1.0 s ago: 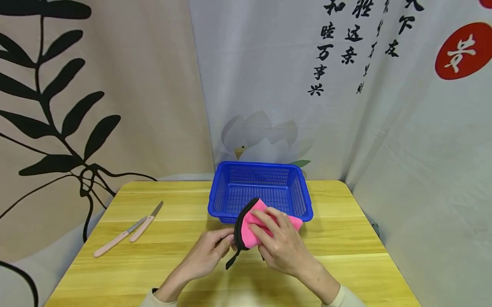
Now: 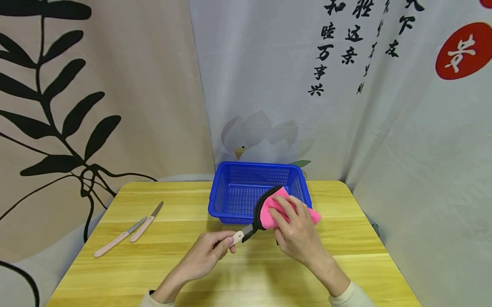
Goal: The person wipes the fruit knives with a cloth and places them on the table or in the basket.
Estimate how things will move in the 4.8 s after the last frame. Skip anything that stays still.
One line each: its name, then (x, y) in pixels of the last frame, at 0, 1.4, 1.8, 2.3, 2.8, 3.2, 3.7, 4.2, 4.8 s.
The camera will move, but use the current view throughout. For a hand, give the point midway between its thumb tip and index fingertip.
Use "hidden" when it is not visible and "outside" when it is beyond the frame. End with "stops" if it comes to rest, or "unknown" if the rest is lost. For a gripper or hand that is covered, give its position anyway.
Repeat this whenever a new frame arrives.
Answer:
pink cloth with black trim: (278, 209) (254, 226) (259, 220) (268, 215) (276, 210) (281, 209) (290, 213) (298, 225) (301, 236)
fruit knife with pale pink handle: (241, 235) hidden (233, 236) (239, 235) (240, 235) (233, 235) (229, 231) (229, 223) (235, 207)
left hand: (232, 243) (231, 240) (230, 242) (231, 243) (231, 245) (226, 243) (222, 238) (221, 228) (228, 210)
right hand: (270, 215) (246, 234) (252, 227) (261, 222) (268, 217) (273, 216) (282, 220) (291, 229) (294, 240)

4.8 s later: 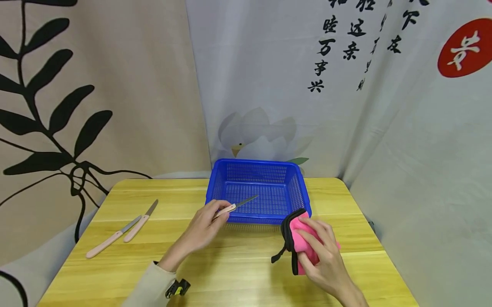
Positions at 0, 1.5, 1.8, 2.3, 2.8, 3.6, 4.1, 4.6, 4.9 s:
pink cloth with black trim: (301, 236) (299, 239) (298, 238) (296, 239) (293, 240) (286, 240) (283, 240) stops
fruit knife with pale pink handle: (234, 207) (247, 183) (241, 201) stops
left hand: (226, 210) (241, 185) (242, 184) (241, 186) (227, 190) (177, 209) (146, 220) (140, 224) (141, 223)
right hand: (294, 241) (292, 243) (291, 243) (289, 243) (286, 244) (280, 246) (277, 245) stops

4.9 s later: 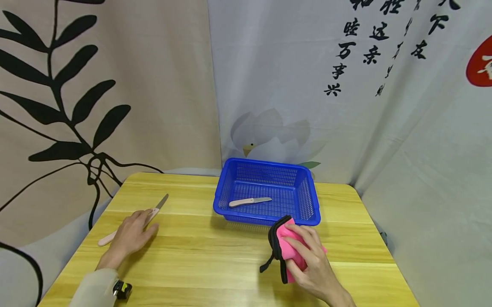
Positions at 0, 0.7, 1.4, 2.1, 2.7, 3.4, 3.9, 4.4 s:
pink cloth with black trim: (288, 242) (286, 241) (283, 241) (281, 235) (275, 224) (265, 221) (264, 220) (277, 215)
fruit knife with pale pink handle: (153, 213) (157, 215) (155, 218) (183, 208) (227, 215) (239, 226) (237, 226) (248, 224)
left hand: (151, 216) (152, 218) (149, 219) (178, 210) (218, 219) (239, 225) stops
right hand: (281, 248) (279, 247) (277, 247) (275, 241) (267, 230) (258, 228) (258, 226) (270, 223)

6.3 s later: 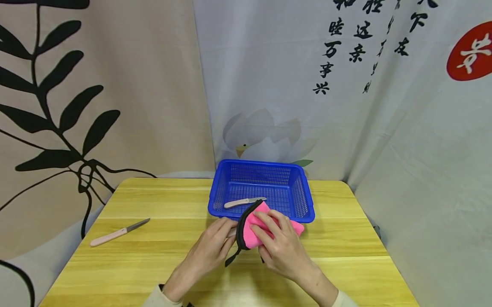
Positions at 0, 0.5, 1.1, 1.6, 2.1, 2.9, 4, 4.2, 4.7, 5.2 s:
pink cloth with black trim: (258, 225) (264, 220) (274, 214) (284, 211) (257, 225) (263, 220) (280, 214) (268, 221) (254, 230) (259, 224)
right hand: (252, 232) (258, 228) (268, 223) (276, 218) (251, 232) (256, 228) (272, 221) (261, 229) (248, 237) (253, 233)

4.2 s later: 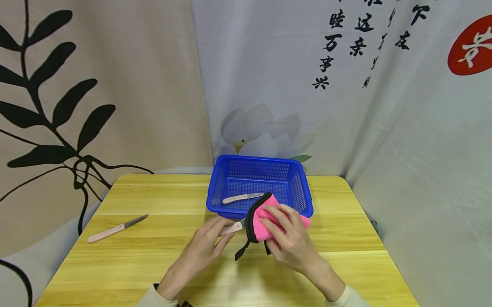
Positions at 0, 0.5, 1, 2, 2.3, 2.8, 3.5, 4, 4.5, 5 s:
pink cloth with black trim: (268, 217) (253, 226) (258, 221) (272, 211) (281, 206) (265, 215) (256, 224) (261, 218) (270, 213) (286, 208)
fruit knife with pale pink handle: (238, 225) (228, 231) (233, 229) (241, 226) (238, 226) (238, 225) (230, 231) (236, 229) (241, 227) (234, 222)
right hand: (260, 225) (247, 233) (252, 229) (266, 218) (272, 213) (258, 223) (249, 231) (255, 226) (262, 219) (276, 213)

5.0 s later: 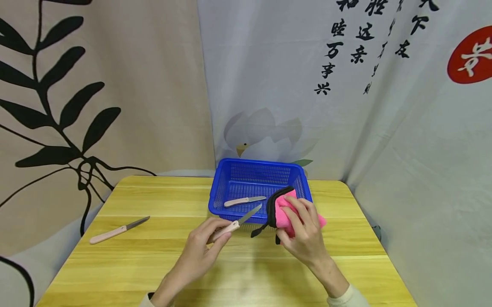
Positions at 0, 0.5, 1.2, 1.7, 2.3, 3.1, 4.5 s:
pink cloth with black trim: (288, 211) (278, 217) (258, 229) (265, 221) (279, 213) (284, 213) (262, 224)
fruit knife with pale pink handle: (236, 224) (237, 220) (239, 230) (241, 237) (246, 230) (245, 228) (238, 240)
left hand: (227, 230) (230, 225) (240, 232) stops
right hand: (278, 216) (267, 223) (249, 235) (257, 229) (271, 219) (275, 220) (252, 232)

